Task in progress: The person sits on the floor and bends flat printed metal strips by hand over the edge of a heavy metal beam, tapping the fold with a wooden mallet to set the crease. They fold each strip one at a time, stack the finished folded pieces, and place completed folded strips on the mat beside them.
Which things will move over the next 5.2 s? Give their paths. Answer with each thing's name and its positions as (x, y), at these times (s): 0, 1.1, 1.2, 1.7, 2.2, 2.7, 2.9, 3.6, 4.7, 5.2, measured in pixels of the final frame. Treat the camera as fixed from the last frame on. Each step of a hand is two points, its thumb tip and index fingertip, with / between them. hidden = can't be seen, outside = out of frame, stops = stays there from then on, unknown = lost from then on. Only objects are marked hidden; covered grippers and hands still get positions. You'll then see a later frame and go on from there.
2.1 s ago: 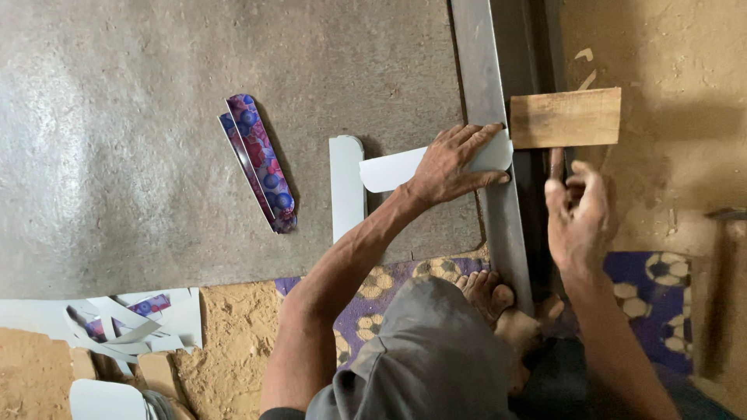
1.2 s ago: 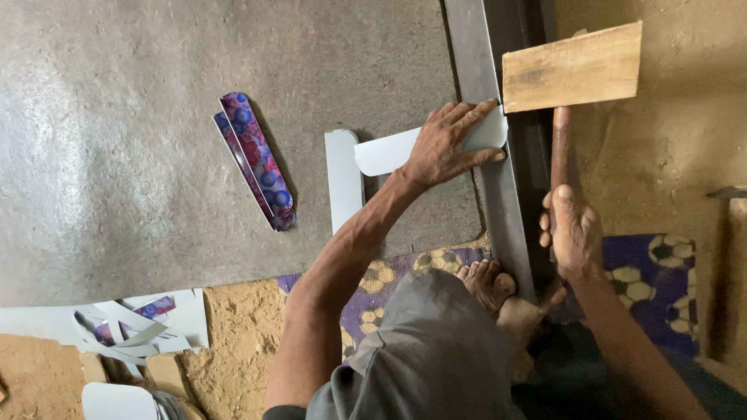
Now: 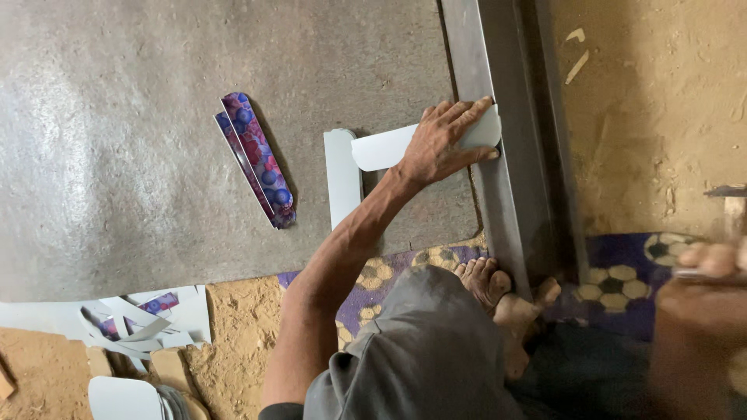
wooden mallet: (707, 273) (556, 124) (556, 124) (556, 124) (556, 124) (558, 140) (688, 103) (704, 203) (562, 110) (562, 110)
white metal strip with purple printed underside: (426, 140) (422, 138) (424, 150) (430, 158) (430, 156) (423, 135) (423, 135) (424, 135) (474, 112) (469, 78)
left hand: (492, 160)/(487, 100) (330, 89)/(336, 66) (324, 121)/(338, 104) (361, 169)/(334, 157) (488, 136)/(493, 121) (480, 113)/(483, 96) (480, 113)/(481, 97) (482, 113)/(484, 97) (438, 41)/(439, 46) (487, 155)/(489, 140)
right hand: outside/(701, 266) (505, 217)/(522, 188) (512, 188)/(521, 172) (512, 157)/(514, 151) (521, 162)/(526, 148) (560, 238)/(564, 229) (627, 237)/(631, 222) (649, 236)/(634, 224) (525, 179)/(541, 141) (499, 112)/(490, 112)

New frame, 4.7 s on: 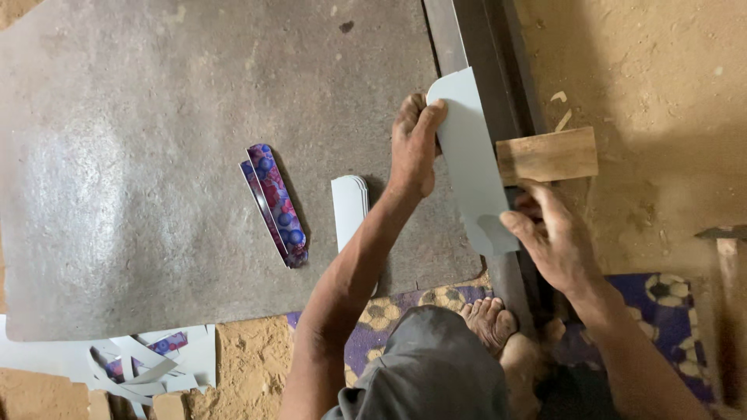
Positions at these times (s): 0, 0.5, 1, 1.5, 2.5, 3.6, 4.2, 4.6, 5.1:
wooden mallet: (546, 161) (546, 161) (547, 173) (554, 174) (571, 162) (567, 156) (563, 166) (575, 169) (565, 184)
white metal strip with purple printed underside: (472, 162) (467, 134) (459, 130) (455, 106) (455, 103) (457, 104) (497, 247) (498, 249) (504, 248)
left hand: (438, 105)/(439, 109) (486, 199)/(488, 187) (472, 180)/(461, 161) (474, 157)/(469, 143) (476, 160)/(471, 143) (477, 158)/(473, 143) (516, 316)/(507, 304) (485, 226)/(484, 220) (488, 185)/(490, 174)
right hand: (521, 221)/(534, 188) (493, 162)/(486, 162) (538, 258)/(565, 224) (543, 263)/(545, 263) (631, 251)/(612, 252) (575, 247)/(581, 268) (576, 251)/(593, 265) (584, 264)/(589, 281) (598, 267)/(578, 291)

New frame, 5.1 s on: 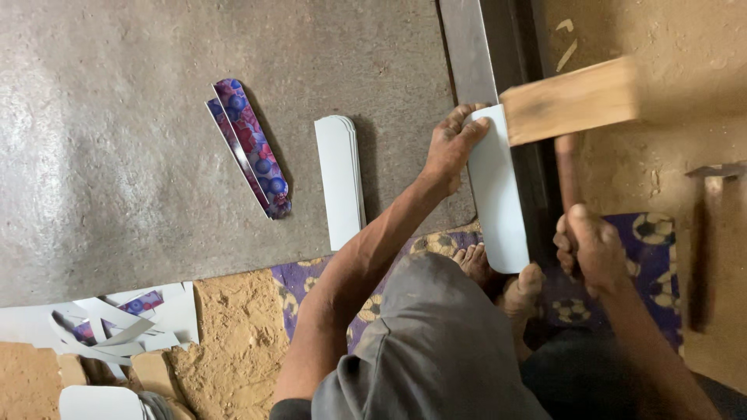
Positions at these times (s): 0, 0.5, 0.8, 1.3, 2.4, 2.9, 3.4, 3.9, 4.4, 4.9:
wooden mallet: (568, 117) (586, 107) (698, 223) (693, 257) (655, 271) (578, 167) (621, 155) (587, 212) (582, 209) (578, 206)
white metal strip with purple printed underside: (498, 189) (498, 188) (497, 189) (496, 189) (496, 200) (495, 198) (496, 190) (496, 197) (495, 210) (498, 212)
left hand: (485, 121)/(487, 110) (486, 119)/(485, 110) (485, 120)/(484, 111) (487, 120)/(487, 112) (483, 135)/(479, 133) (486, 130)/(482, 136) (494, 143)/(462, 105) (496, 187)/(475, 141) (491, 185)/(475, 165) (501, 206)/(483, 170)
right hand: (594, 202)/(570, 228) (592, 195)/(570, 220) (679, 225)/(647, 228) (668, 243)/(644, 238) (621, 235)/(613, 245) (599, 223)/(597, 231) (600, 237)/(594, 257) (622, 289)/(615, 303) (641, 337)/(625, 343) (637, 346)/(621, 349)

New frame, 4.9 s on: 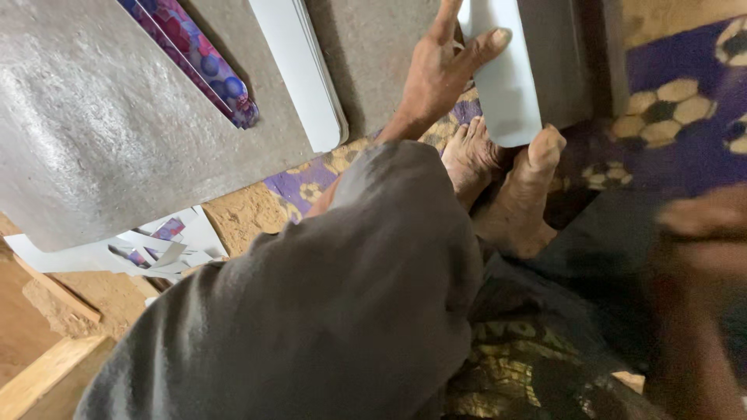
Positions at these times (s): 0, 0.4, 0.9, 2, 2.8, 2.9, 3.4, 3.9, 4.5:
wooden mallet: (624, 10) (618, 8) (710, 107) hidden outside outside outside hidden hidden
white metal strip with purple printed underside: (502, 50) (501, 47) (502, 47) (495, 15) outside outside outside outside outside
left hand: (502, 39)/outside (505, 44)/outside (507, 41)/outside (498, 9)/outside outside outside outside outside outside
right hand: (685, 199)/(666, 205) (650, 112)/(645, 134) (664, 78)/(655, 100) (669, 115)/(657, 130) (637, 120)/(629, 147) (671, 101)/(650, 123) (625, 94)/(630, 101) (708, 138)/(689, 135) (713, 120)/(684, 119)

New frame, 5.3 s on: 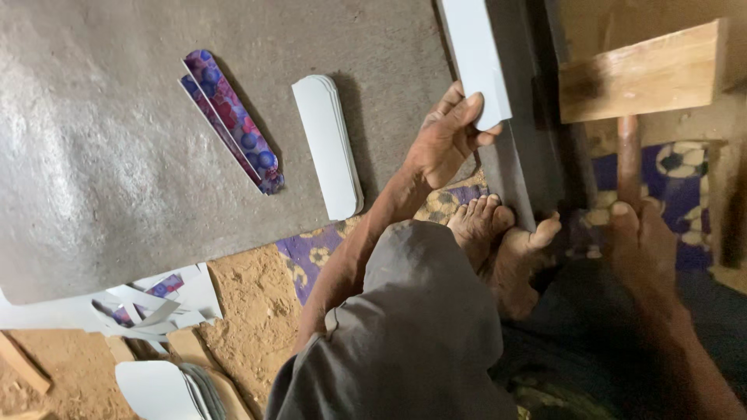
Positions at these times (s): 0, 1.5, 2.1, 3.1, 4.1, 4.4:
wooden mallet: (635, 91) (616, 51) (574, 44) hidden (723, 128) (721, 130)
white metal strip with purple printed underside: (474, 47) (500, 129) stops
left hand: (474, 98)/(481, 90) (474, 51)/(481, 50) (476, 48)/(482, 48) (488, 38)/(459, 38) (475, 50)/(471, 42) (476, 57)/(476, 58)
right hand: (624, 202)/(618, 225) (618, 163)/(591, 192) (644, 158)/(634, 172) (723, 234)/(687, 236) (670, 240)/(652, 260) (701, 195)/(675, 198)

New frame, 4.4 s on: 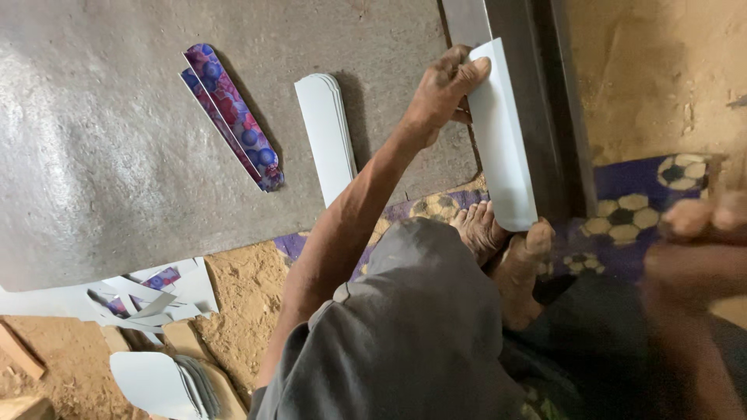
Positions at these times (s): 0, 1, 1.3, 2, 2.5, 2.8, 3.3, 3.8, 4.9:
wooden mallet: (725, 144) (719, 150) (713, 130) (719, 132) (585, 104) (704, 156) (690, 27) (574, 29) (614, 15)
white metal strip with purple printed underside: (502, 135) (503, 135) (503, 134) (503, 131) (502, 132) outside outside (468, 4) (476, 21)
left hand: (483, 61)/(482, 61) (485, 66)/(483, 68) (486, 63)/(486, 70) (488, 58)/(478, 59) (515, 213)/(494, 149) (486, 54)/outside (481, 30)/outside (481, 33)/outside (480, 31)/outside
right hand: (703, 210)/(676, 211) (674, 213)/(636, 221) (682, 167)/(635, 181) (669, 151)/(636, 162) (582, 208)/(602, 224) (722, 96)/(679, 108) (690, 80)/(635, 69) (635, 131)/(625, 139) (646, 134)/(615, 144)

